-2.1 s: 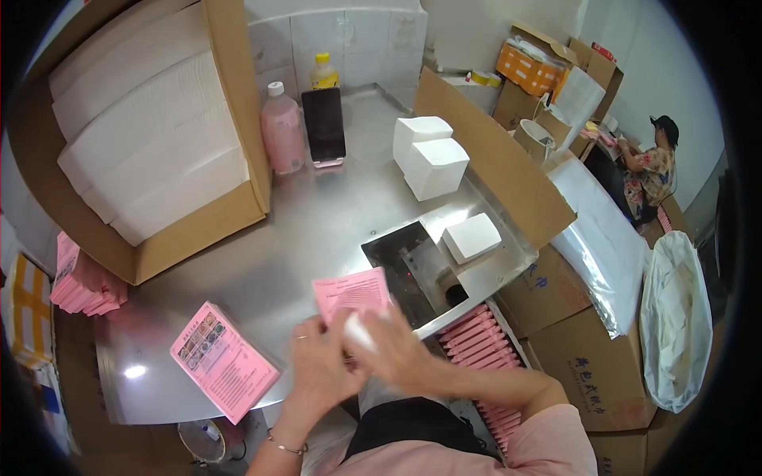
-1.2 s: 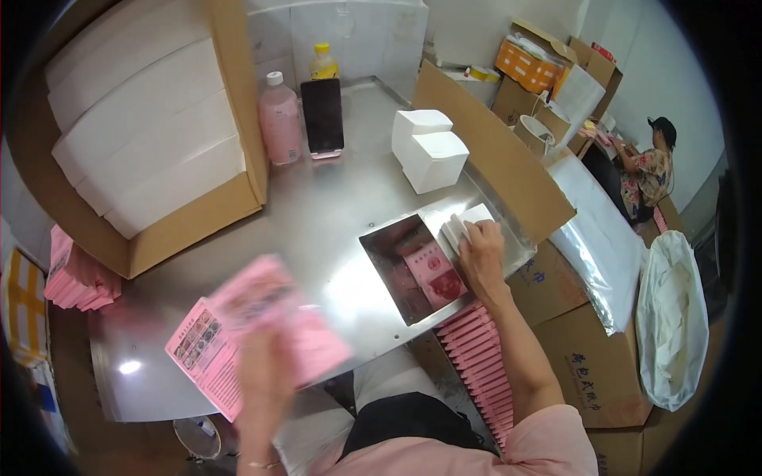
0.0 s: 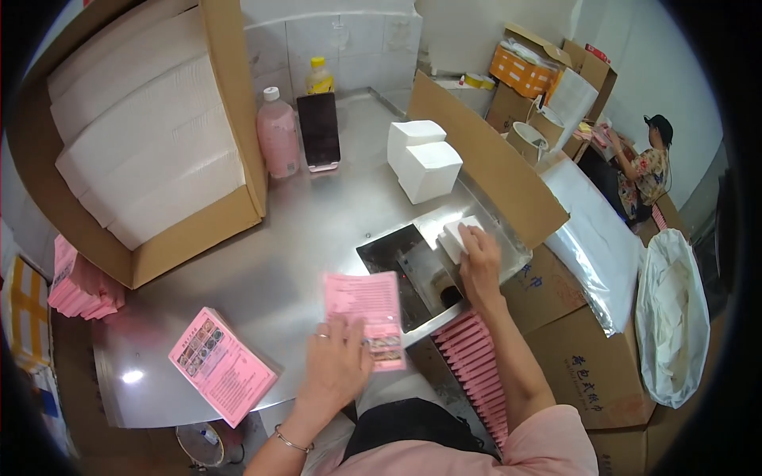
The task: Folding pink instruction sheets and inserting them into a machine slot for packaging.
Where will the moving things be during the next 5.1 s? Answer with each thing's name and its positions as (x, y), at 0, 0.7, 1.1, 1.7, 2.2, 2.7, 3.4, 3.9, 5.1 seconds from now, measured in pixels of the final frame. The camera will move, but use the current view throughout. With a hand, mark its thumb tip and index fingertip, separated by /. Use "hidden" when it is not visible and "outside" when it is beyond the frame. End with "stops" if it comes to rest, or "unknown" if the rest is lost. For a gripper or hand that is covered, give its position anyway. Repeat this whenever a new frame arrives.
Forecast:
pink printed sheet: (363, 321) (401, 285) (431, 277) hidden hidden hidden hidden hidden hidden
pink printed sheet: (221, 365) (221, 365) (230, 342) (356, 300) (337, 319) (352, 318) (364, 320) (382, 283) hidden
pink printed sheet: hidden hidden hidden (221, 365) (221, 365) (221, 365) (221, 365) (221, 365) (304, 327)
shorter white tissue stack: (431, 171) (431, 171) (431, 171) (431, 171) (431, 171) (431, 171) (431, 171) (431, 171) (464, 226)
tall white tissue stack: (410, 143) (410, 143) (410, 143) (410, 143) (410, 143) (410, 143) (410, 143) (410, 143) (452, 189)
folded white tissues: hidden hidden hidden (463, 237) (432, 254) (426, 156) (397, 209) hidden hidden
left hand: (366, 349)/(353, 323) (292, 387)/(290, 366) (236, 368)/(234, 357) (377, 346)/(347, 298) (358, 338)/(334, 314) (363, 339)/(342, 323) (368, 353)/(357, 322) (341, 375)/(340, 338) (301, 362)/(303, 351)
right hand: (456, 253)/(452, 235) (412, 282)/(415, 274) (454, 247)/(457, 243) (351, 326)/(342, 303) (439, 262)/(444, 256) (426, 166)/(428, 160) (415, 241)/(405, 220) (387, 289)/(383, 278) (465, 225)/(469, 219)

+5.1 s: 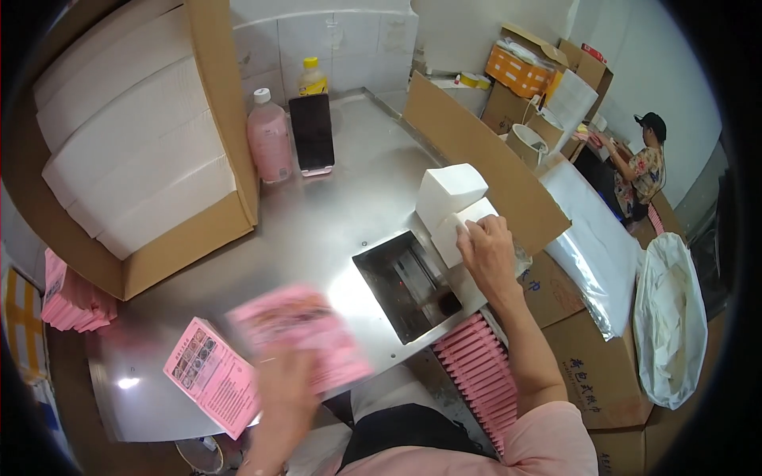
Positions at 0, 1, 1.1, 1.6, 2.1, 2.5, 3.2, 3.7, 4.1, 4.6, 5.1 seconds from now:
pink printed sheet: (298, 340) (354, 306) (336, 327) (356, 326) (362, 327) (356, 313) (429, 284) hidden hidden hidden hidden
pink printed sheet: (214, 376) (214, 376) (214, 376) (214, 376) (214, 376) (214, 376) (217, 357) (356, 322) (339, 327) (369, 333) (401, 279)
folded white tissues: hidden hidden hidden hidden hidden hidden (471, 216) (367, 325) (337, 332) hidden hidden
folded white tissues: hidden hidden hidden hidden hidden hidden hidden hidden (474, 220) (408, 264) hidden
left hand: (297, 376)/(299, 365) (371, 346)/(347, 301) (365, 350)/(340, 308) (367, 350)/(340, 331) (370, 350)/(353, 328) (365, 359)/(356, 309) (223, 384)/(221, 372) (365, 365)/(347, 322) (353, 350)/(332, 324) (370, 363)/(353, 331) (331, 390)/(332, 363)
right hand: (463, 231)/(466, 224) (362, 331)/(349, 313) (371, 336)/(358, 318) (461, 236)/(462, 225) (474, 238)/(469, 215) (365, 326)/(356, 318) (461, 237)/(463, 231) (371, 340)/(358, 324) (452, 246)/(458, 227) (419, 303)/(412, 282) (406, 301)/(403, 291)

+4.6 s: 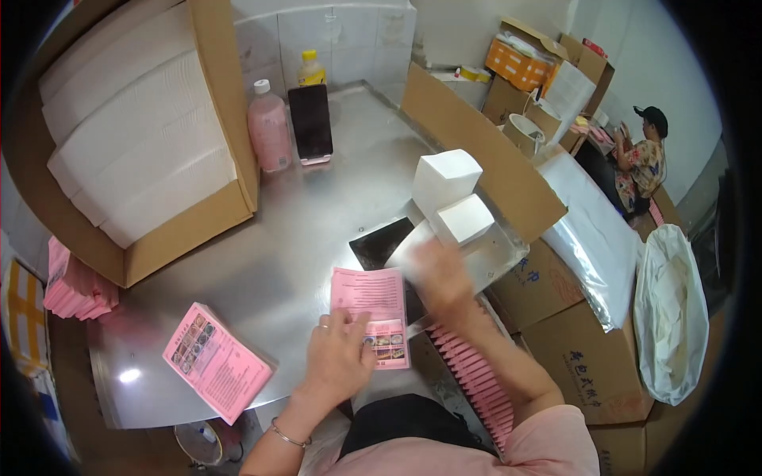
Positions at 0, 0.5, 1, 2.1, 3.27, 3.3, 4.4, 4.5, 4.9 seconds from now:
pink printed sheet: (369, 318) (403, 266) (431, 272) hidden hidden hidden hidden hidden hidden
pink printed sheet: (217, 362) (217, 362) (248, 327) (358, 311) (430, 272) (430, 272) hidden hidden hidden
pink printed sheet: hidden hidden (210, 359) (210, 359) (220, 311) (220, 313) (344, 306) (343, 309) (368, 319)
folded white tissues: hidden hidden (469, 208) (358, 330) hidden hidden hidden hidden hidden
folded white tissues: hidden hidden hidden hidden (466, 219) (467, 218) (344, 314) hidden hidden
folded white tissues: hidden hidden hidden hidden hidden hidden (470, 216) (469, 218) (381, 297)
left hand: (370, 348)/(353, 315) (330, 374)/(332, 346) (259, 355)/(257, 344) (374, 343)/(344, 312) (243, 335)/(224, 302) (232, 334)/(217, 304) (361, 326)/(338, 301) (363, 329)/(339, 306) (356, 348)/(349, 316)
right hand: (420, 289)/(413, 267) (408, 288)/(405, 278) (460, 227)/(461, 216) (460, 231)/(460, 226) (460, 234)/(463, 228) (458, 234)/(461, 228) (454, 239)/(460, 230) (456, 238)/(460, 230) (393, 327)/(381, 308)

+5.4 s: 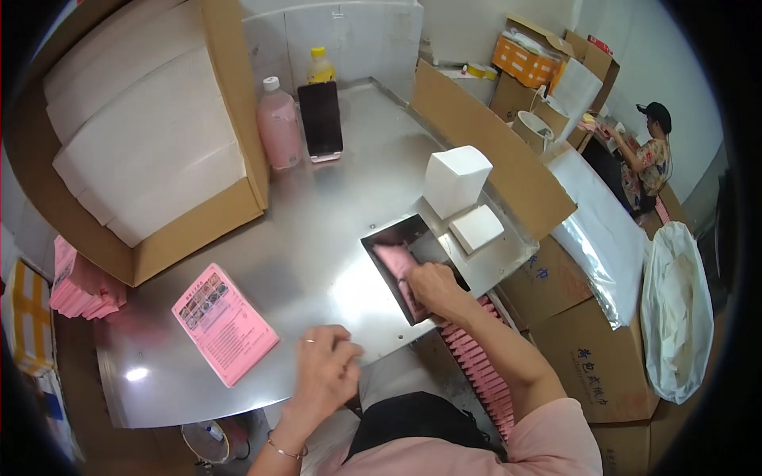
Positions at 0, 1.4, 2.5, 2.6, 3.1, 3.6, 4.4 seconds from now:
pink printed sheet: (225, 324) (348, 307) (361, 299) (363, 299) (361, 294) (411, 279) hidden
pink printed sheet: hidden (226, 328) (226, 328) (226, 328) (226, 328) (226, 328) (340, 303)
tall white tissue stack: (456, 180) (456, 180) (456, 180) (456, 180) (456, 180) (456, 180) (469, 213)
folded white tissues: hidden hidden (458, 161) (458, 161) (360, 323) hidden hidden
left hand: (342, 359)/(345, 335) (366, 335)/(342, 304) (376, 320)/(356, 304) (378, 319)/(357, 303) (364, 343)/(350, 294) (308, 358)/(309, 344) (337, 330)/(336, 323)
right hand: (418, 288)/(414, 279) (391, 298)/(385, 282) (453, 174)/(453, 173) (456, 174)/(454, 173) (372, 339)/(358, 320) (421, 248)/(427, 234) (474, 208)/(475, 207)

